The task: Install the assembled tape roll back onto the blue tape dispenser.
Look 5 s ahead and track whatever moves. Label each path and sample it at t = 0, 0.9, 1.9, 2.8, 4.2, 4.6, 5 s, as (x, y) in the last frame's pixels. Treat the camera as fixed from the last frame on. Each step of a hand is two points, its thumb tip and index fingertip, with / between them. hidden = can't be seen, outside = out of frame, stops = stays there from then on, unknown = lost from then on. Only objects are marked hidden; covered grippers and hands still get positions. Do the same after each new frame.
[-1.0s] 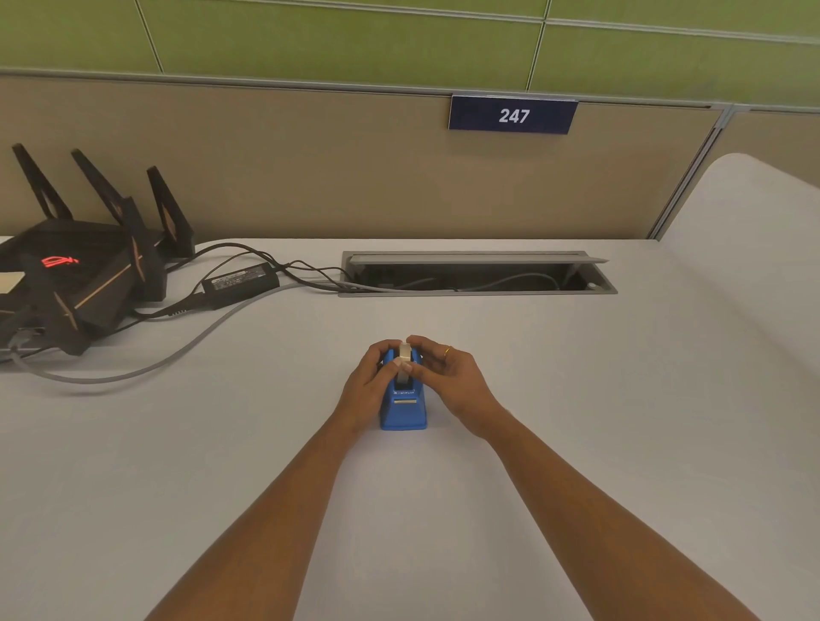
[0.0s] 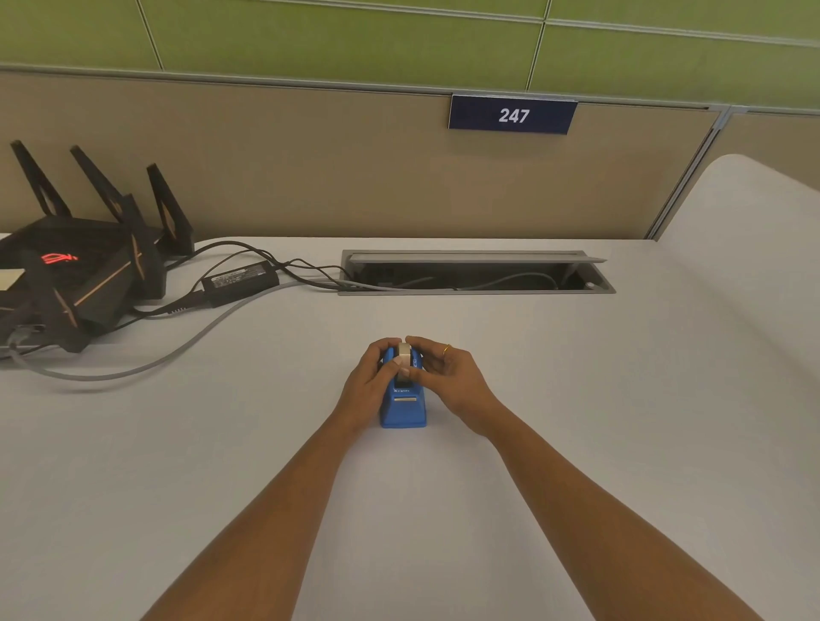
left hand: (400, 356)/(401, 343) (397, 356)/(400, 345) (421, 415)/(404, 343) (422, 414)/(399, 346) (414, 417)/(401, 351) stops
right hand: (401, 367)/(407, 338) (402, 359)/(402, 340) (405, 360)/(405, 350) (406, 357)/(409, 349) (411, 385)/(407, 396) (409, 398)/(405, 399) (407, 408)/(405, 403)

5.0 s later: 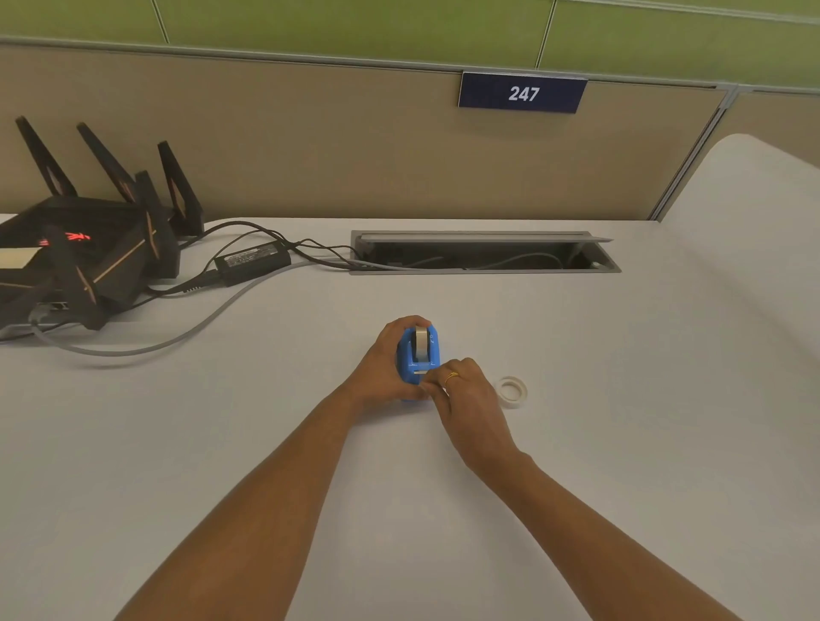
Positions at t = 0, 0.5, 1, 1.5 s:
right hand: (426, 379)/(423, 375) (430, 394)/(423, 386) (432, 419)/(426, 401) (433, 410)/(429, 404)

